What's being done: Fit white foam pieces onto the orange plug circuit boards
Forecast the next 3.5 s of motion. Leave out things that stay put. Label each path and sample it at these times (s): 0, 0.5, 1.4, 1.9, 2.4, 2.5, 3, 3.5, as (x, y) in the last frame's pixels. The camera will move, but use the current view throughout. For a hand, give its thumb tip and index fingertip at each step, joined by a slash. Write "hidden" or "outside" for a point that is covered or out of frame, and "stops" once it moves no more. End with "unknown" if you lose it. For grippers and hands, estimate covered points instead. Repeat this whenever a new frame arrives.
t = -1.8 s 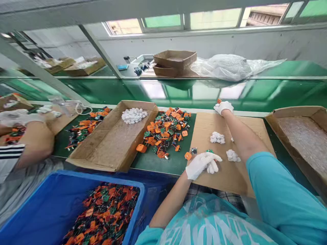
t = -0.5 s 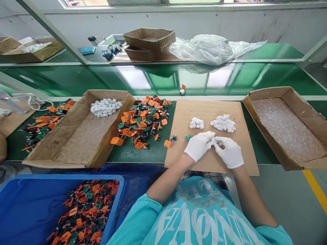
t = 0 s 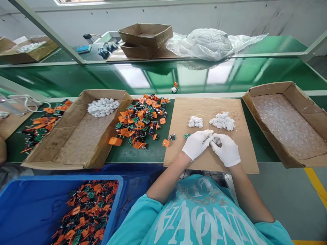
orange plug circuit board: (187, 136) (187, 136) (187, 136) (187, 136) (187, 136) (187, 136) (195, 136) (188, 145)
left hand: (210, 139)/(214, 132) (209, 139)/(212, 131) (210, 135)/(212, 127) (177, 137)/(179, 129) (168, 141)/(166, 131) (175, 140)/(175, 131) (188, 137)/(192, 131) (189, 136)/(189, 140)
right hand: (213, 141)/(214, 137) (221, 145)/(221, 142) (222, 120)/(222, 118) unknown

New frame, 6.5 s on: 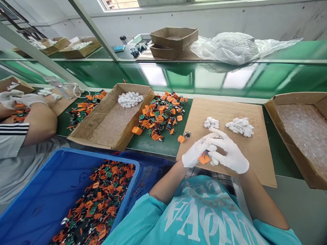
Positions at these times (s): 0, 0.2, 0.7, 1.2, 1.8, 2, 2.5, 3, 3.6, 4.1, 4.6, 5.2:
orange plug circuit board: (205, 157) (208, 146) (208, 136) (210, 136) (208, 135) (209, 135) (209, 137) (208, 137) (199, 148) (198, 142) (203, 139) (205, 140)
white foam piece: (212, 148) (219, 142) (212, 148) (211, 149) (210, 148) (212, 148) hidden hidden (208, 147) hidden hidden hidden
left hand: (212, 141)/(219, 136) (205, 139)/(219, 142) (206, 138)/(210, 151) (207, 134)/(207, 154) (205, 140)/(206, 155) (207, 141)/(207, 156) (208, 144)/(209, 159) (206, 146)/(209, 154) (216, 150)/(215, 137) (212, 151)/(203, 158) (209, 148)/(206, 158) (203, 147)/(206, 162)
right hand: (210, 151)/(205, 145) (215, 145)/(213, 138) unknown

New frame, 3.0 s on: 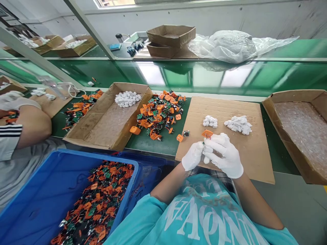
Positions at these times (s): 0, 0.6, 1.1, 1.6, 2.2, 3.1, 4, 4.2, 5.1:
orange plug circuit board: (207, 135) (195, 147) (195, 141) (199, 138) (201, 138) (196, 151) (196, 142) (195, 141) (198, 140)
left hand: (205, 144)/(208, 152) (215, 148)/(214, 135) (211, 149)/(202, 156) (208, 146)/(205, 156) (202, 145)/(206, 160) (211, 148)/(214, 136) (200, 144)/(207, 157) (200, 144)/(207, 159) (202, 142)/(204, 160)
right hand: (207, 151)/(205, 140) (210, 148)/(207, 140) (203, 156)/(201, 144) (203, 154)/(200, 145) (204, 148)/(203, 146) (210, 149)/(207, 144) (202, 154)/(202, 146) (204, 154)/(202, 148) (202, 152)/(203, 145)

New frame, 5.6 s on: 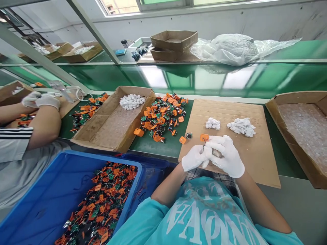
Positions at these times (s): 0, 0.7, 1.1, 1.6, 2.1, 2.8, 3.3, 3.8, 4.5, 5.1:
orange plug circuit board: (204, 139) (217, 85) (209, 89) stops
orange plug circuit board: (185, 138) (185, 138) (185, 138) (185, 138) (185, 138) (185, 138) (185, 138) (185, 138) (188, 135) (212, 150)
left hand: (215, 150)/(206, 164) (209, 142)/(215, 146) (208, 143)/(215, 146) (222, 145)/(232, 136) (224, 144)/(232, 137) (235, 132)/(243, 122) (238, 129)/(244, 124) (238, 129)/(243, 118) (194, 139)/(192, 135) (213, 139)/(210, 141)
right hand: (208, 152)/(206, 146) (219, 92)/(219, 89) (221, 110)/(221, 106) (227, 143)/(231, 142) (250, 149)/(249, 145) (243, 129)/(245, 126) (243, 129)/(244, 128) unknown

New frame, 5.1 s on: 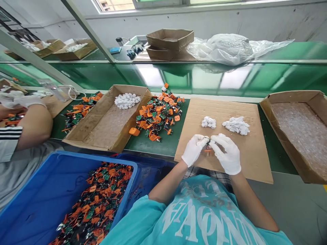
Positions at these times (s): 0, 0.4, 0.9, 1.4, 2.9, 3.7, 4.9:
orange plug circuit board: (207, 148) (210, 148) (208, 150) (205, 149) (223, 144) (217, 141) (207, 134)
left hand: (209, 137)/(205, 139) (207, 142)/(204, 141) (206, 145)/(204, 140) (205, 148)/(201, 141) (221, 147)/(221, 145) (216, 143)/(215, 161) (206, 136)/(209, 150)
right hand: (213, 144)/(210, 138) (212, 145)/(208, 140) (210, 147)/(208, 139) (211, 148)/(206, 142) (225, 147)/(224, 139) (221, 158)/(217, 150) (207, 143)/(208, 142)

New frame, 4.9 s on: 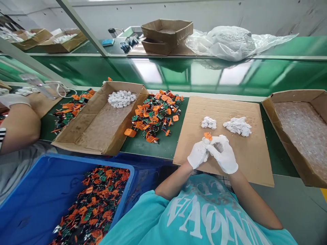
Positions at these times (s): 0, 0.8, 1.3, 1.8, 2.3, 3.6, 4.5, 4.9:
orange plug circuit board: (208, 137) (205, 137) (199, 139) (202, 151) (198, 148) (199, 142) (197, 140) (196, 153)
white foam piece: hidden hidden (210, 142) (210, 147) (207, 146) hidden (204, 150) (205, 147)
left hand: (206, 140)/(209, 153) (207, 141)/(206, 155) (203, 139)/(211, 144) (218, 154)/(216, 134) (215, 151)/(213, 135) (205, 145)/(203, 158) (199, 146)/(205, 157) (210, 150)/(211, 135)

